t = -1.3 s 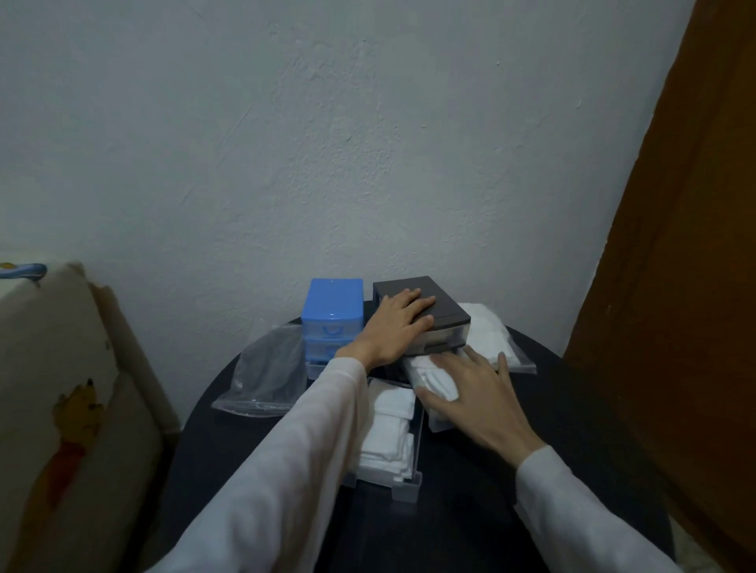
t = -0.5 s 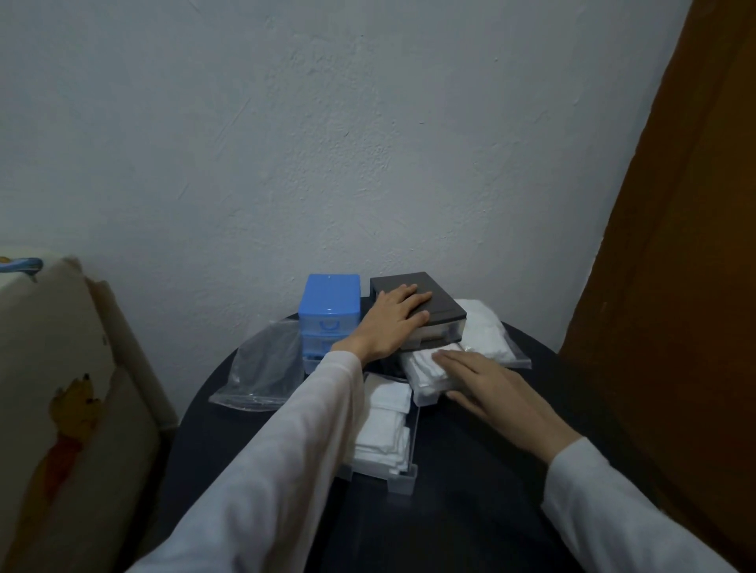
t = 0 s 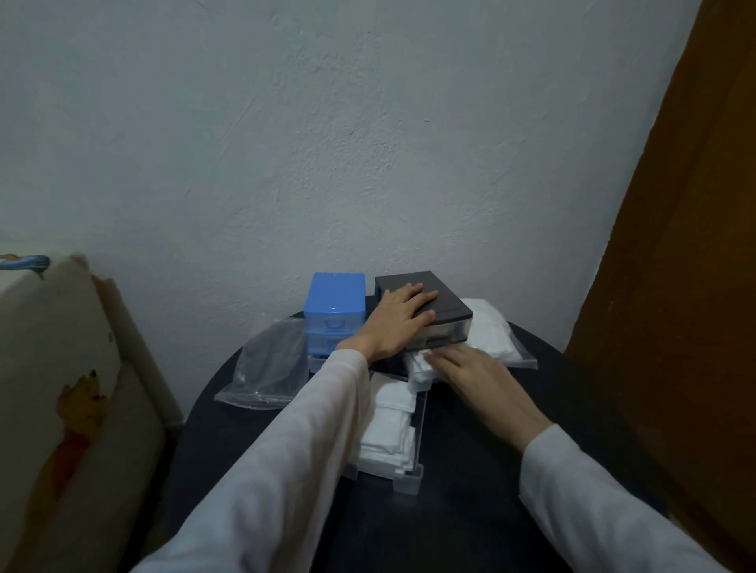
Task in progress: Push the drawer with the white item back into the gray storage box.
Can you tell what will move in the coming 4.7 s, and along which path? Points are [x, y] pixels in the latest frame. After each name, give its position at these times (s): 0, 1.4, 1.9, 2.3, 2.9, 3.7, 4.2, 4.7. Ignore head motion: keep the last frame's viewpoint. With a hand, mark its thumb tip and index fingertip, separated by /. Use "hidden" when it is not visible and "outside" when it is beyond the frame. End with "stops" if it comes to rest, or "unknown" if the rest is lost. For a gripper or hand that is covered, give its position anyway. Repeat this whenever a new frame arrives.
clear gray drawer with white pads: [389, 430] [393, 431] [463, 423] [449, 410] [447, 406] stops
right hand: [452, 385]/[425, 352] [419, 414]/[431, 408] [426, 464]/[442, 394] [431, 426]/[432, 376] [429, 415]/[430, 375] [431, 407]/[429, 370] [427, 402]/[427, 370] [426, 435]/[427, 382]

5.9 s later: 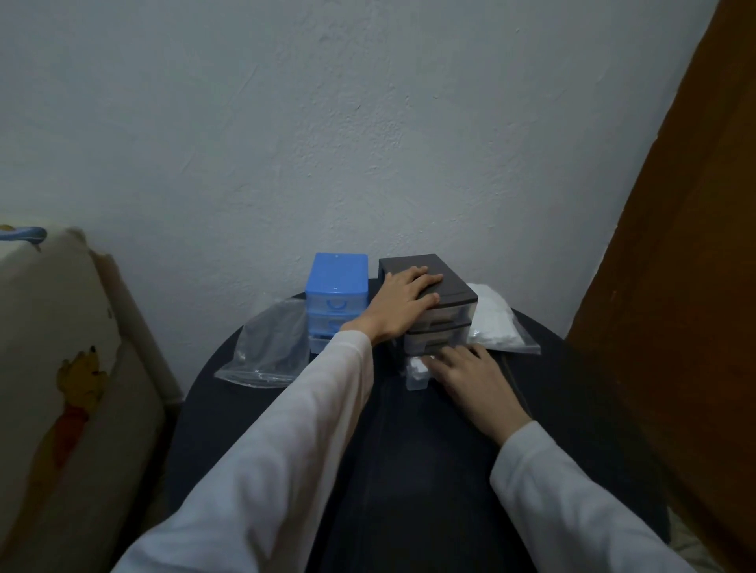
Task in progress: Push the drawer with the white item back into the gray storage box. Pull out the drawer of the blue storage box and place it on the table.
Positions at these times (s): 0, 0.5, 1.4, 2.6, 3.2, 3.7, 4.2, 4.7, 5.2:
gray storage box: [431, 304] [431, 304] [431, 309] [416, 299] stops
clear gray drawer with white pads: [438, 339] [438, 339] [442, 339] [405, 333] [434, 331] stops
clear gray drawer with white pads: [430, 370] [427, 366] [438, 361] [406, 356] [435, 354] stops
blue storage box: [337, 297] [337, 297] [337, 297] [344, 299] [338, 304] [356, 350] [377, 378] [377, 377] [377, 369]
clear drawer with blue handle: [337, 304] [337, 304] [337, 304] [353, 305] [340, 311] [363, 357] [397, 386] [398, 390] [410, 404]
clear drawer with blue handle: [326, 324] [326, 324] [326, 324] [355, 326] [335, 333] [360, 388] [395, 417] [392, 419] [393, 408]
clear drawer with blue handle: [319, 345] [319, 345] [319, 345] [354, 346] [328, 352] [358, 430] [397, 469] [393, 461] [396, 451]
left hand: [436, 292]/[438, 272] [434, 292]/[439, 272] [427, 295]/[407, 259] [328, 278]/[330, 255] [317, 290]/[318, 282] [342, 337]/[329, 323] [377, 354]/[388, 330] [377, 355]/[393, 339] [377, 353]/[393, 336]
right hand: [447, 393]/[430, 364] [441, 370]/[443, 358] [478, 324]/[481, 309] [419, 301]/[411, 266] [342, 316]/[364, 278] [376, 363]/[392, 318] [422, 393]/[423, 352] [424, 366]/[432, 372] [436, 373]/[429, 348]

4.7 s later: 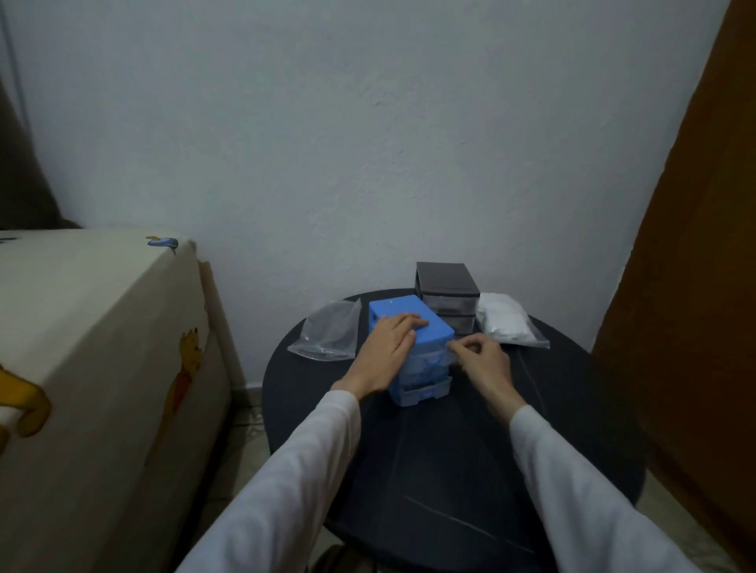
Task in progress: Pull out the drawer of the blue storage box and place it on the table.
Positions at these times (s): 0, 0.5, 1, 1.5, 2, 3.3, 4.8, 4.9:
clear drawer with blue handle: [428, 356] [436, 364] [509, 388] [540, 397] [549, 375] stops
clear drawer with blue handle: [423, 376] [423, 369] [424, 363] [424, 363] [426, 365] [469, 397] [520, 400] [520, 400]
left hand: [412, 328]/[425, 320] [413, 328]/[425, 319] [407, 325]/[420, 314] [413, 326]/[423, 316] [412, 326]/[422, 315] [434, 328]/[441, 317] stops
right hand: [447, 339]/[454, 345] [456, 345]/[452, 328] [523, 375]/[514, 355] [539, 386]/[539, 364] [441, 367]/[443, 347] [508, 392]/[491, 361] [442, 374]/[445, 361] [446, 373]/[441, 363]

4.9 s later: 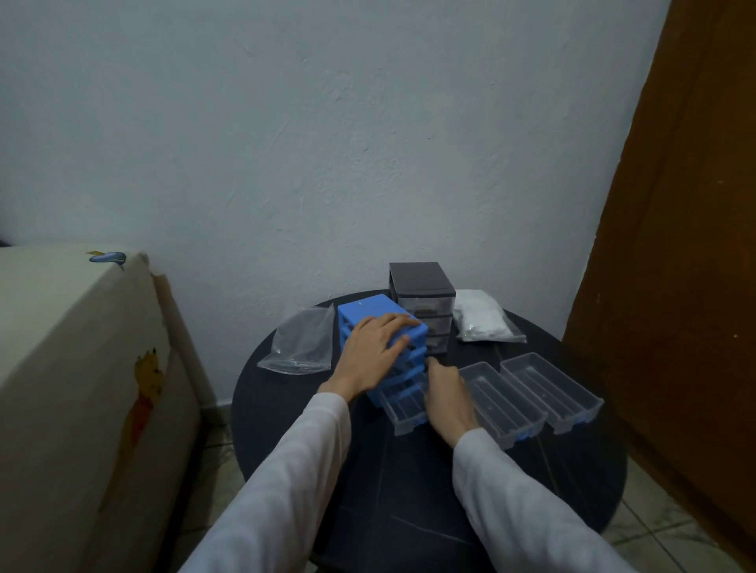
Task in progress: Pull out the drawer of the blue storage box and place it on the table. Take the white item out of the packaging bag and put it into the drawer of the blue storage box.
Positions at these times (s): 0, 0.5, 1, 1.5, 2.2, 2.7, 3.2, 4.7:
blue storage box: [384, 345] [384, 345] [382, 344] [370, 323] stops
clear drawer with blue handle: [550, 391] [550, 391] [550, 391] [550, 391] [556, 388] [533, 399] [438, 419] [442, 401]
clear drawer with blue handle: [501, 404] [501, 404] [501, 404] [501, 404] [499, 402] [468, 404] [386, 414] [371, 409]
clear drawer with blue handle: [406, 408] [431, 417] [435, 424] [435, 424] [434, 417] [408, 408] [322, 413] [317, 414]
left hand: [408, 332]/[417, 321] [408, 329]/[416, 320] [365, 331]/[352, 310] [344, 311]/[342, 296] [476, 377]/[470, 350] [465, 404]/[461, 376] [369, 411]/[376, 373] [491, 324]/[499, 316]
right hand: [427, 378]/[421, 368] [459, 407]/[454, 391] [421, 349]/[416, 324] [388, 337]/[389, 311] [508, 379]/[511, 349] [490, 393]/[500, 364] [410, 403]/[436, 378] [514, 350]/[505, 349]

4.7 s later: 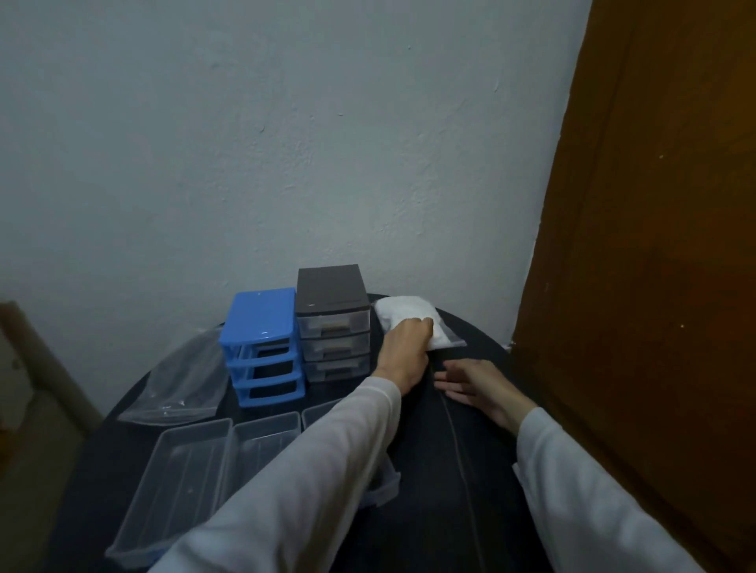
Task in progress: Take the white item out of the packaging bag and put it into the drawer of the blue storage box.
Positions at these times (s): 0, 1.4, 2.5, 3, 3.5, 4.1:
plastic bag of white pads: [413, 320] [473, 407] [479, 389] [477, 387] [531, 410] [499, 411]
left hand: [417, 338]/[427, 327] [480, 396]/[488, 397] [484, 354]/[476, 369] [440, 318]/[428, 346] [521, 379]/[530, 379] [548, 433]/[572, 396]
right hand: [445, 367]/[437, 365] [490, 372]/[474, 397] [481, 354]/[468, 362] [530, 370]/[528, 393] [553, 404]/[544, 380] [540, 426]/[549, 401]

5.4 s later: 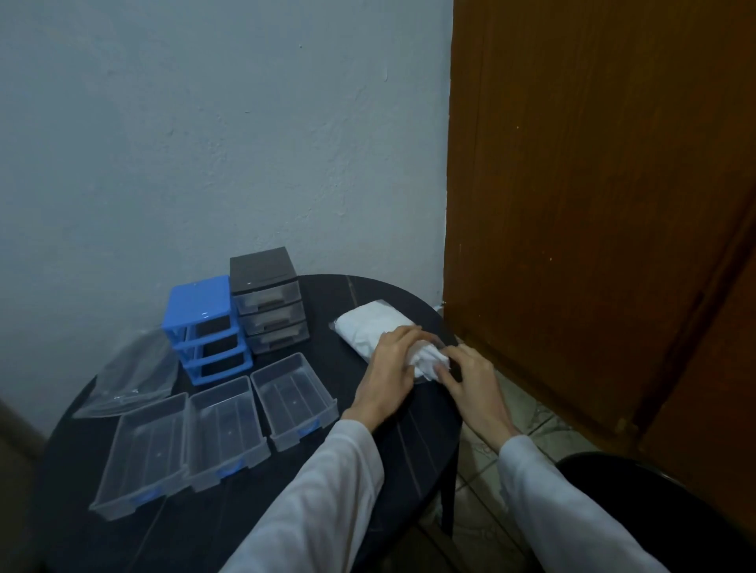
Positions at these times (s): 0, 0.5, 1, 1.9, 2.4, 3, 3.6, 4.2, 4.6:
clear drawer with blue handle: [294, 399] [294, 399] [287, 394] [337, 409] [335, 407] [327, 407] stops
plastic bag of white pads: [385, 334] [380, 333] [367, 340] [367, 340] [367, 340] [367, 340] [374, 334] stops
folded white pad: [429, 359] [447, 364] [384, 368] [315, 400] [310, 427] [318, 423] stops
left hand: [419, 360]/[437, 335] [422, 365]/[437, 333] [334, 391]/[330, 366] [309, 396]/[313, 361] [310, 404]/[313, 374] [322, 393]/[328, 356] [398, 358]/[404, 342] [405, 360]/[407, 334] [396, 357]/[406, 337]
right hand: [436, 360]/[433, 357] [459, 357]/[451, 354] [406, 351]/[400, 337] [352, 374]/[343, 361] [339, 393]/[337, 391] [370, 382]/[361, 380] [425, 372]/[416, 355] [415, 359]/[414, 349] [415, 363]/[421, 350]

